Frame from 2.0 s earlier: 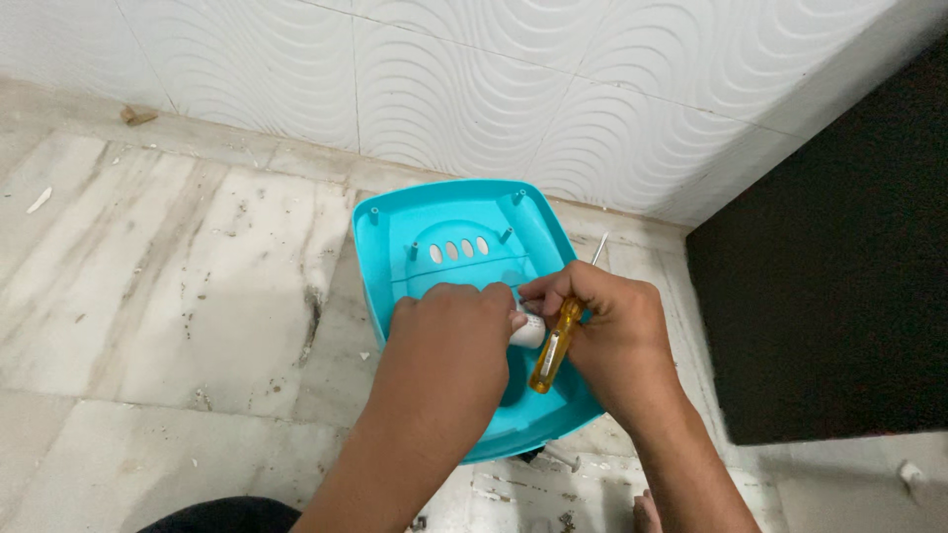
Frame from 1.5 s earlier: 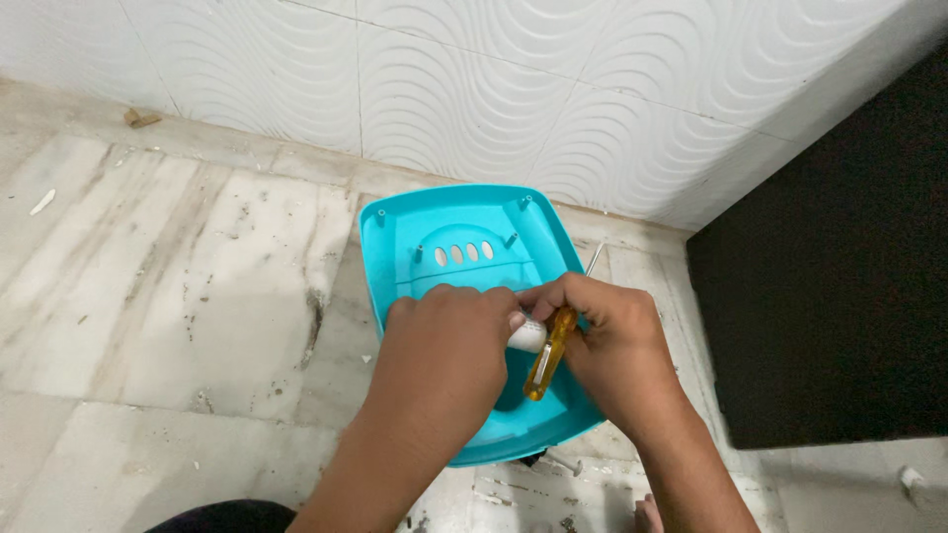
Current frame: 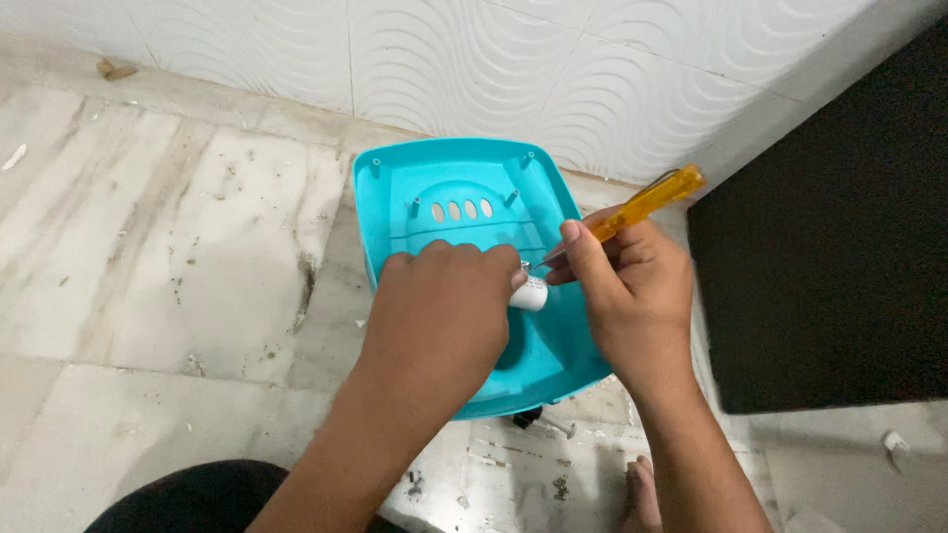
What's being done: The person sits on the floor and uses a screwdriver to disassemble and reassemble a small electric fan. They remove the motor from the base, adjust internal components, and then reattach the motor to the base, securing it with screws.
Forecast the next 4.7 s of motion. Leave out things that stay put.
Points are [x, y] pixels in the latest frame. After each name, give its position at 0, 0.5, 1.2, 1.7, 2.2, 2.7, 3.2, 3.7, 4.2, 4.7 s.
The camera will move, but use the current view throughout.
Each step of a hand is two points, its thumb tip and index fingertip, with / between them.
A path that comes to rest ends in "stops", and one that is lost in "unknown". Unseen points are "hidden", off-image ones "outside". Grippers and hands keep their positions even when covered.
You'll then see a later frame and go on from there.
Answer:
yellow-handled screwdriver: [625, 216] [613, 221] [611, 223] [610, 224] [608, 222] [604, 227] [594, 243] [627, 219] [617, 220] [620, 223]
left hand: [516, 279]/[499, 292] [517, 281]/[497, 295] [515, 281]/[497, 297] [516, 283]/[496, 296] [516, 280]/[495, 296] [516, 282]/[497, 293] [517, 288]/[496, 275] [516, 284]/[514, 271] stops
right hand: [568, 231]/[567, 244] [554, 232]/[553, 241] [556, 236]/[549, 238] [556, 236]/[549, 238] [555, 236]/[550, 239] [544, 248]/[552, 245] [532, 257]/[546, 259] [580, 226]/[597, 190] [572, 231]/[680, 163] [576, 230]/[678, 177]

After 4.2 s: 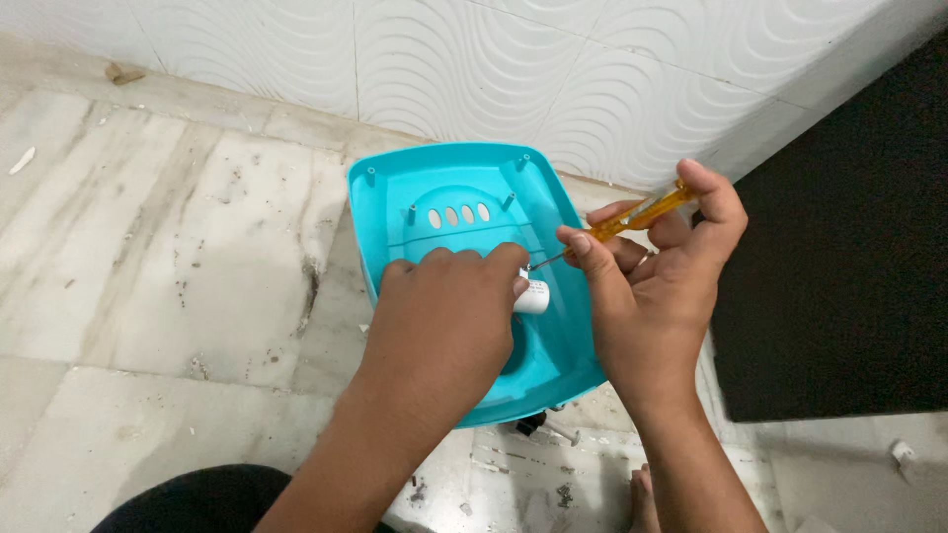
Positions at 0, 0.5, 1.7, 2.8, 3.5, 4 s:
yellow-handled screwdriver: [622, 222] [625, 226] [607, 228] [599, 227] stops
left hand: [520, 288]/[515, 272] [519, 285]/[513, 275] [521, 288]/[504, 288] [521, 284]/[499, 296] stops
right hand: [576, 233]/[685, 166] [580, 232]/[682, 180] [583, 242]/[655, 193] [592, 246]/[656, 176] [598, 240]/[653, 181] [600, 237]/[657, 180]

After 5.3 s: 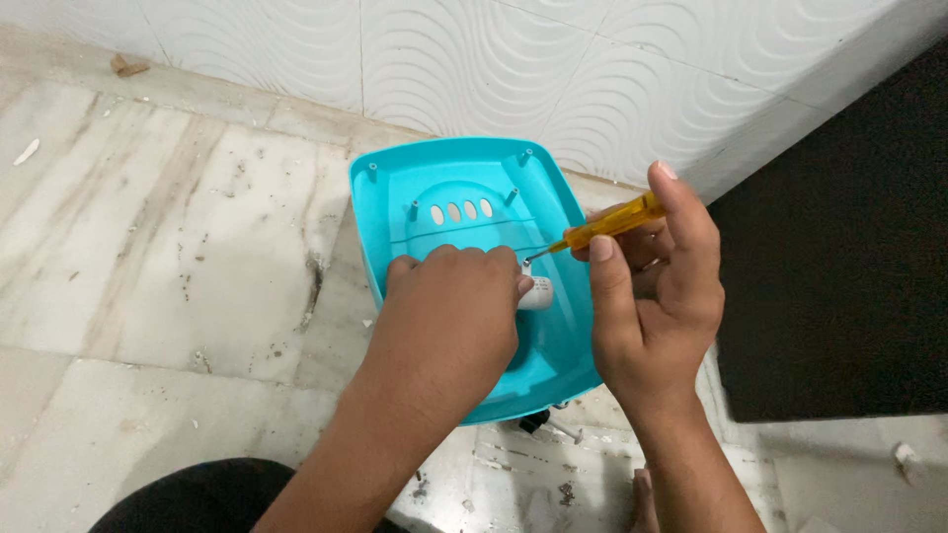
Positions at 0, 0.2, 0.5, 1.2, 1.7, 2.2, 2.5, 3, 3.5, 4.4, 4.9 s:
left hand: [524, 285]/[506, 298] [525, 284]/[501, 306] [523, 286]/[499, 307] [525, 288]/[499, 308] [527, 285]/[501, 306] [527, 287]/[500, 303] [527, 287]/[502, 305] [527, 288]/[499, 306] [526, 288]/[507, 297] [526, 286]/[513, 292] [533, 325]/[509, 294]
right hand: [602, 243]/[660, 182] [602, 243]/[663, 180] [602, 243]/[668, 181] [589, 247]/[661, 186] [591, 251]/[663, 179] [590, 245]/[667, 176] [581, 242]/[658, 171] [586, 247]/[655, 170] [575, 248]/[656, 168] [586, 245]/[666, 175] [584, 249]/[657, 173]

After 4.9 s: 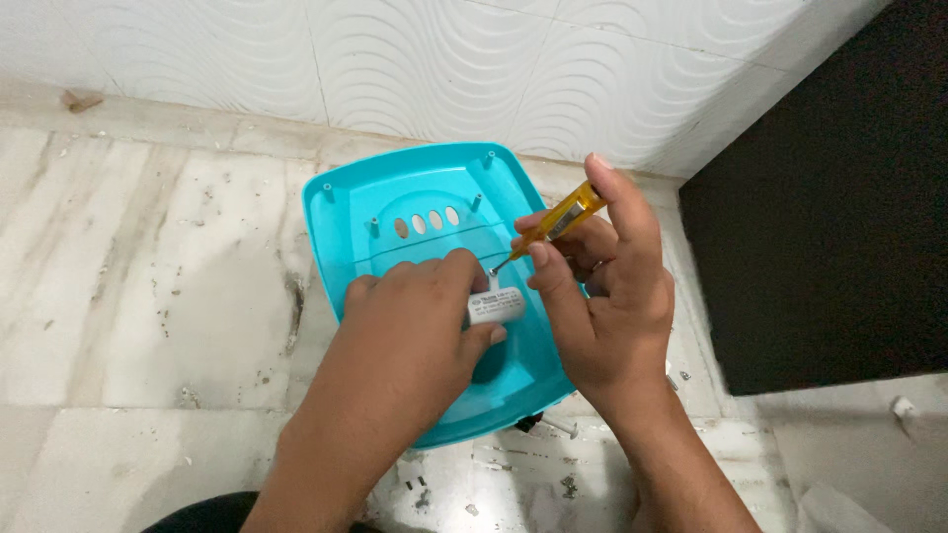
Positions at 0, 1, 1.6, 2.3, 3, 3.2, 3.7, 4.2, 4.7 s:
left hand: [500, 330]/[473, 301] [486, 317]/[475, 291] [491, 318]/[466, 304] [487, 334]/[472, 299] [489, 338]/[474, 300] [488, 339]/[474, 299] [496, 338]/[482, 296] stops
right hand: [541, 248]/[600, 164] [544, 250]/[594, 168] [545, 250]/[592, 171] [534, 256]/[590, 173] [538, 257]/[596, 181] [537, 252]/[588, 174] [538, 257]/[594, 165] [529, 253]/[591, 174] [534, 248]/[587, 185]

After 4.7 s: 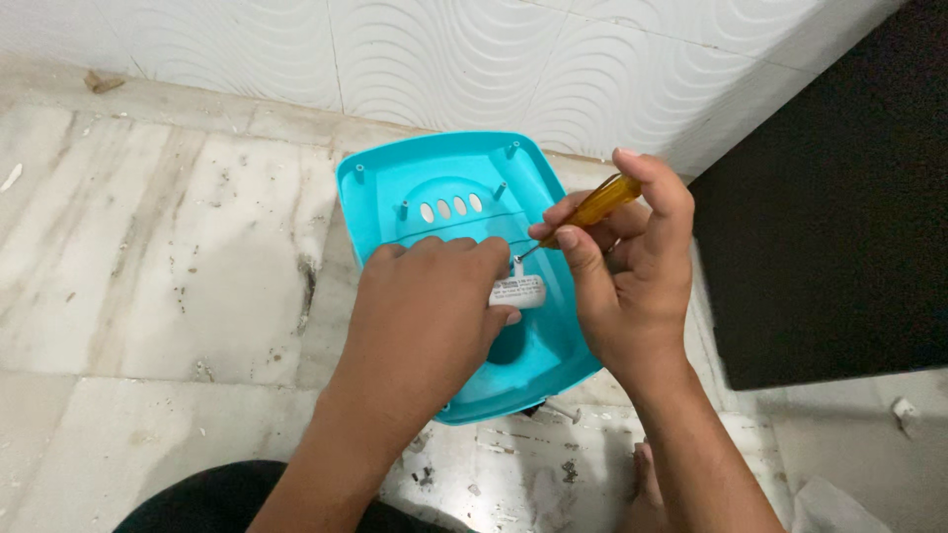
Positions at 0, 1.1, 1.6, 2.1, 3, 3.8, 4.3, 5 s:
right hand: [560, 228]/[619, 165] [578, 226]/[623, 159] [575, 215]/[631, 166] [565, 233]/[632, 149] [558, 218]/[619, 148] [558, 218]/[636, 166] [575, 232]/[629, 151] [554, 227]/[618, 154]

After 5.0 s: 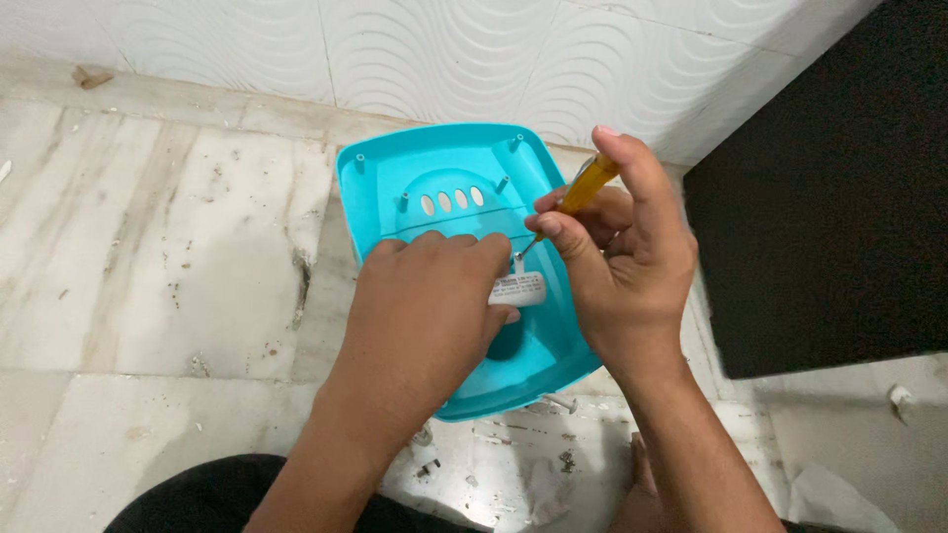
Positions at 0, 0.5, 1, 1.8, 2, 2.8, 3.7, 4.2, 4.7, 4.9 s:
yellow-handled screwdriver: [575, 198] [575, 203] [573, 205] [578, 209] [577, 208] [579, 206] [589, 206] [571, 221] [576, 207] [547, 212]
turquoise plastic fan base: [468, 269] [470, 272] [473, 273] [471, 272] [463, 273] [471, 278] [474, 272] [474, 274] [470, 272] [488, 281]
white cylindrical capacitor: [517, 289] [520, 292] [520, 294] [518, 292] [511, 291] [519, 299] [517, 293] [513, 296] [514, 292] [534, 307]
left hand: [514, 318]/[496, 278] [515, 322]/[498, 279] [514, 323]/[501, 277] [514, 326]/[502, 278] [507, 322]/[496, 278] [511, 329]/[500, 281] [511, 324]/[502, 280] [508, 328]/[502, 283] [509, 324]/[507, 267] [523, 334]/[513, 294]
right hand: [544, 219]/[607, 143] [562, 222]/[608, 142] [546, 222]/[600, 149] [551, 227]/[607, 158] [549, 229]/[599, 151] [535, 218]/[602, 148] [567, 217]/[603, 147] [565, 237]/[569, 173] [556, 222]/[597, 159] [525, 232]/[566, 182]

